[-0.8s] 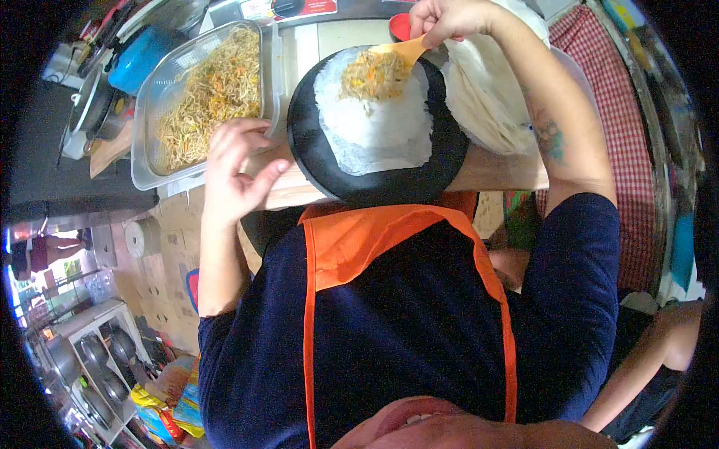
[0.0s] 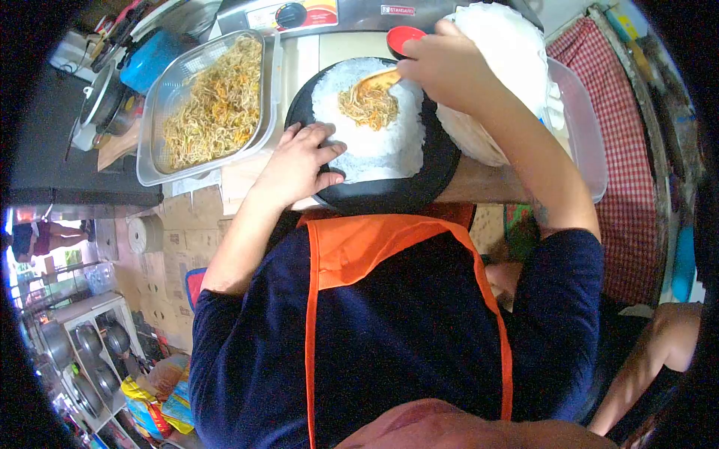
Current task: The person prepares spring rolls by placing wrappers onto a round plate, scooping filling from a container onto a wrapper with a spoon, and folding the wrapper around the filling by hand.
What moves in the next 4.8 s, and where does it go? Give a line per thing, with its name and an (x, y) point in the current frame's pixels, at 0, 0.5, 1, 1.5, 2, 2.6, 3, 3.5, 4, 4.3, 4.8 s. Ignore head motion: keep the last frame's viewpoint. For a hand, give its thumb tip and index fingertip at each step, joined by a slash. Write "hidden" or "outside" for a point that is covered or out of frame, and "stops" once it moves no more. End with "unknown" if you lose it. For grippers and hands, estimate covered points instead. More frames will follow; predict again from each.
pale yellow spoon: (385, 79) (387, 73) (388, 88) (401, 89) (389, 84) (370, 92) (271, 45) (247, 84) (257, 80) stops
thin white spring roll wrapper: (370, 121) (368, 120) (367, 120) (367, 121) (367, 121) (366, 120) (365, 124) (354, 137) (365, 121) (370, 120) (372, 120)
right hand: (422, 74)/(416, 77) (423, 70)/(418, 74) (421, 83)/(415, 83) (425, 83)/(420, 85) (413, 78)/(410, 78) (401, 88)/(400, 90) (312, 37)/(307, 35) (267, 66)/(266, 68) (393, 130)/(399, 99) (412, 123)/(421, 96) (410, 109)/(415, 80)

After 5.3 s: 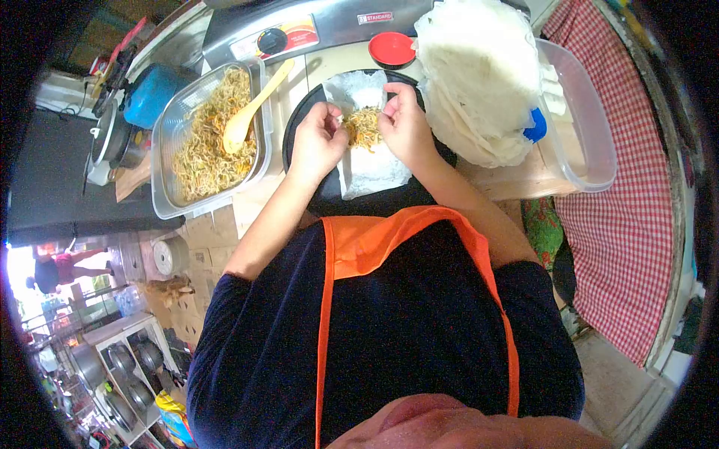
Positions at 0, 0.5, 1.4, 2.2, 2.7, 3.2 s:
thin white spring roll wrapper: (365, 135) (359, 132) (357, 134) (353, 111) stops
left hand: (337, 129)/(335, 116) (336, 140)/(342, 130) (330, 159)/(345, 141) (329, 124)/(328, 107) (335, 124)/(341, 117) (336, 122)/(341, 118)
right hand: (382, 115)/(388, 88) (381, 125)/(376, 110) (392, 146)/(375, 140) (369, 108)/(382, 100) (362, 116)/(374, 117) (362, 118)/(366, 117)

